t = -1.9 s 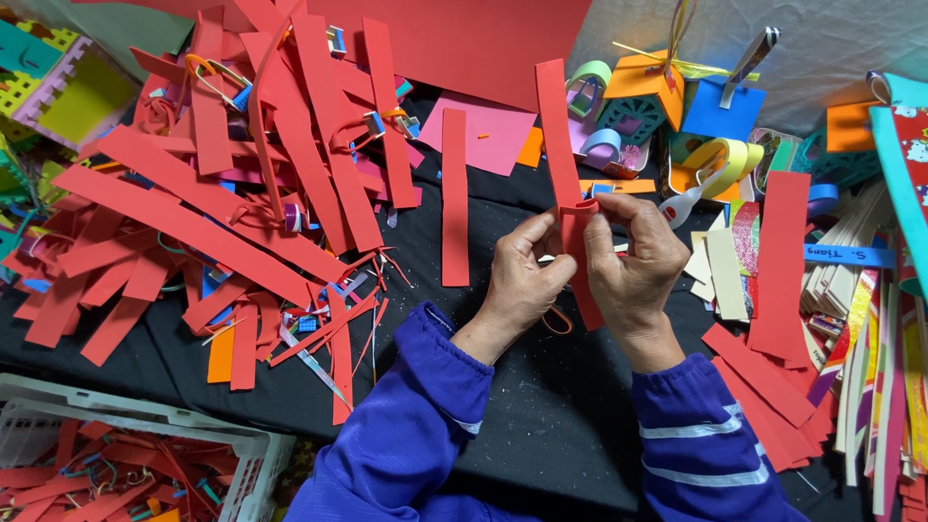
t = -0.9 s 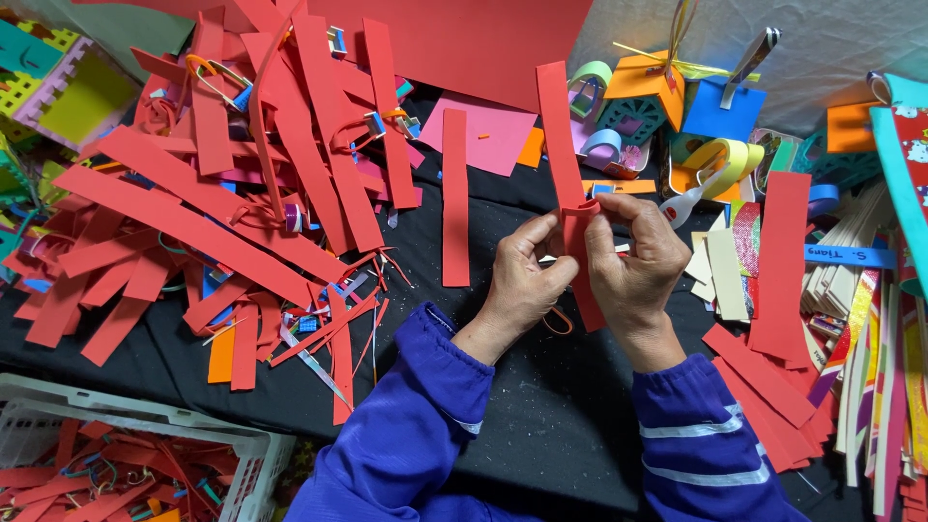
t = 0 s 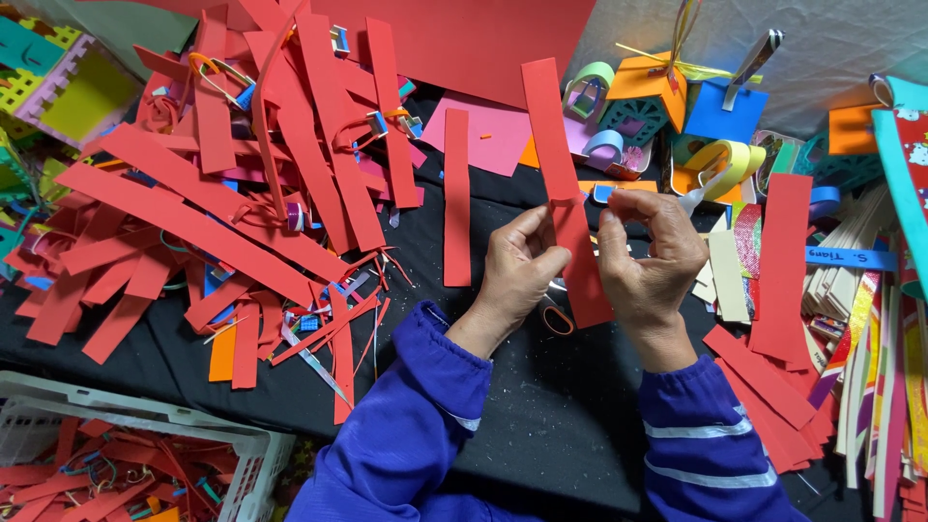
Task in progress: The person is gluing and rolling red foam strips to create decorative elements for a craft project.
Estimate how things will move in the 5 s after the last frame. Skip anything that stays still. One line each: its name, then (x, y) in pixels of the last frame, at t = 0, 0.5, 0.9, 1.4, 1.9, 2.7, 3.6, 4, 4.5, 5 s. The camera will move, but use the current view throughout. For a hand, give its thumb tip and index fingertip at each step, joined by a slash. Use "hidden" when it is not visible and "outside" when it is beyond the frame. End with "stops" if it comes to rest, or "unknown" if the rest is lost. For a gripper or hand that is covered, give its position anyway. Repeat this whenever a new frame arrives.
red foam strip with small loop: (564, 194) (523, 157) (496, 147) (499, 148) (544, 178) (565, 177) (560, 206) (563, 198) (531, 162) (535, 179)
thin cream foam strip: hidden (581, 255) (581, 255) (587, 220) (680, 178) (592, 204) (593, 234) (592, 267) stops
tiny blue, red and white foam basket: (603, 193) (603, 193) (603, 193) (603, 193) (603, 193) (603, 193) (603, 193) (603, 193) (603, 193) (637, 201)
left hand: (569, 252)/(577, 205) (522, 220)/(526, 179) (489, 201)/(490, 167) (488, 202)/(491, 170) (498, 201)/(520, 177) (520, 222)/(544, 193) (538, 243)/(549, 197) (541, 245)/(551, 198) (506, 215)/(509, 183) (502, 218)/(510, 189)
right hand: (613, 204)/(616, 191) (614, 214)/(613, 205) (620, 240)/(616, 232) (626, 233)/(618, 226) (699, 195)/(663, 185) (658, 202)/(622, 203) (617, 220)/(607, 201) (624, 214)/(620, 195) (625, 227)/(607, 206) (638, 216)/(631, 196)

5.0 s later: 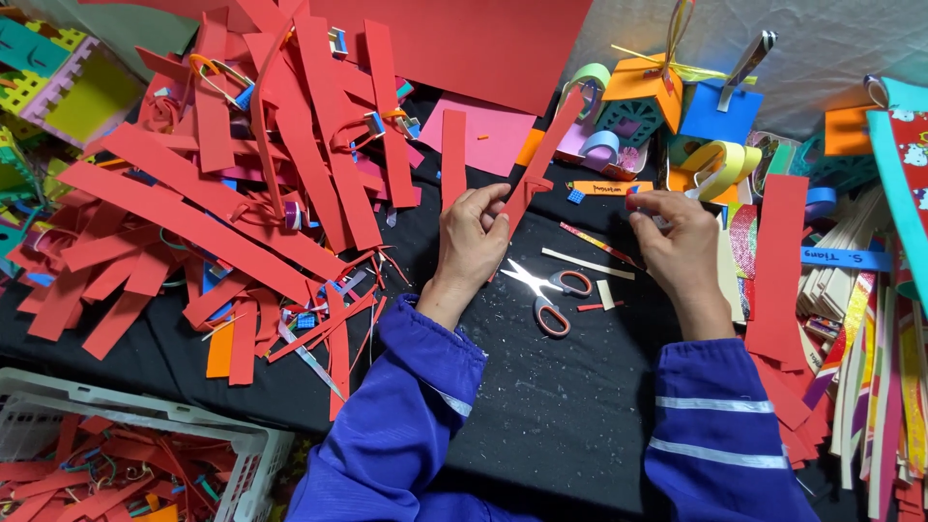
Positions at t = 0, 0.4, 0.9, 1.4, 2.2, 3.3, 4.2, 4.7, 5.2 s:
red foam strip with small loop: (532, 178) (510, 190) stops
tiny blue, red and white foam basket: (634, 200) (594, 234) (577, 246) (540, 221) (545, 218) (525, 211) (531, 218) stops
white glue bottle: (692, 193) (692, 193) (692, 193) (692, 193) (692, 193) (636, 212) (615, 224) stops
left hand: (500, 217)/(508, 188) (535, 227)/(544, 196) (573, 261)/(577, 229) (542, 221)/(538, 203) (537, 212)/(539, 202) (521, 203)/(518, 195) (532, 210)/(526, 203) stops
right hand: (635, 216)/(629, 196) (601, 229)/(608, 212) (581, 240)/(585, 222) (642, 206)/(652, 197) (611, 245)/(602, 237) (624, 222)/(629, 183) (621, 235)/(600, 203) stops

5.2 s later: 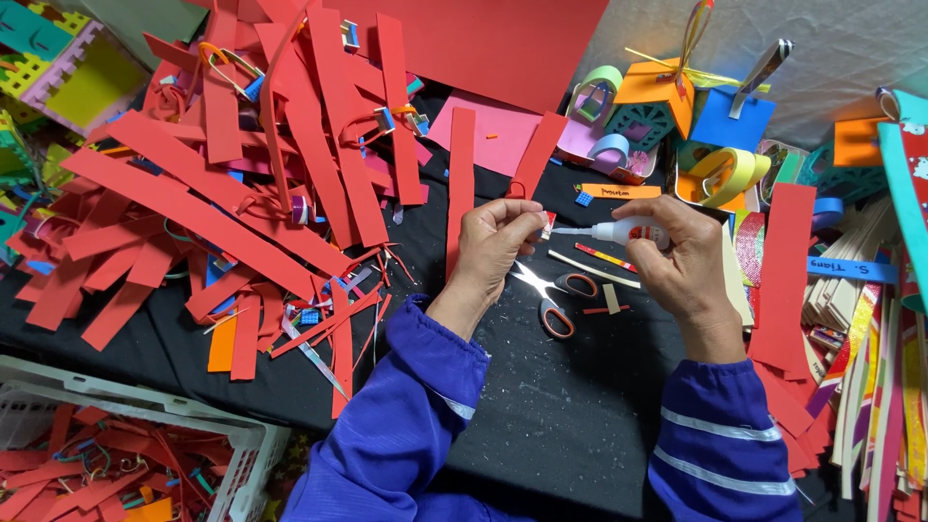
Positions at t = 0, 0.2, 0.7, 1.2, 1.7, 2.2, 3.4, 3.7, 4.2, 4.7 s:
white glue bottle: (632, 231) (632, 230) (631, 231) (669, 217) (701, 212) (668, 212) stops
thin multicolored glitter strip: (608, 258) (608, 258) (608, 258) (608, 258) (608, 258) (608, 258) (598, 242) (591, 228) (590, 222) (569, 231)
right hand: (638, 242)/(612, 209) (640, 244)/(614, 209) (641, 244)/(614, 210) (663, 231)/(671, 207) (686, 214)/(711, 200) (653, 216)/(681, 198) (612, 251)/(609, 249) (603, 228)/(598, 224) (602, 230)/(601, 221) (588, 234)/(580, 224)

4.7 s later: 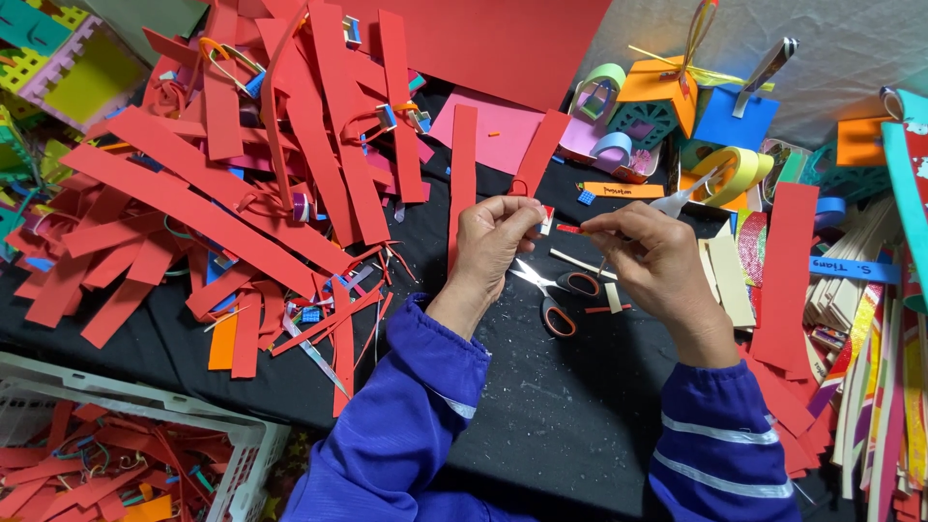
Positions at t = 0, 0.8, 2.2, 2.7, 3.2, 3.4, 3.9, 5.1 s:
right hand: (591, 233)/(583, 222) (581, 233)/(572, 228) (588, 241)/(564, 236) (594, 249)/(563, 248) (593, 247)/(562, 246) (594, 248)/(563, 244) (592, 247)/(561, 244) (615, 226)/(591, 211)

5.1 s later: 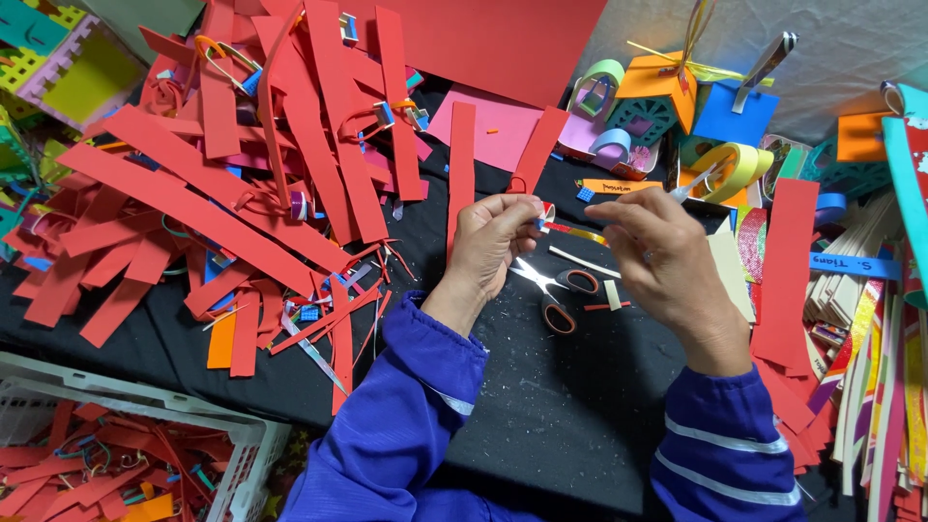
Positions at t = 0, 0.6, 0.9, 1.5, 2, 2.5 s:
tiny blue, red and white foam basket: (545, 218) (543, 215) (562, 234) (577, 208) (570, 213) (569, 220)
thin multicolored glitter strip: (583, 233) (613, 231) (631, 257) (653, 205) (641, 231) (644, 227)
left hand: (541, 207)/(540, 201) (531, 197)/(542, 197) (554, 216)/(563, 212) (569, 222)/(564, 197) (566, 219)/(572, 206) (563, 222)/(575, 210)
right hand: (614, 224)/(590, 208) (620, 276)/(613, 197) (575, 260)/(577, 194) (575, 231)/(597, 180) (561, 231)/(594, 176) (556, 236)/(596, 175)

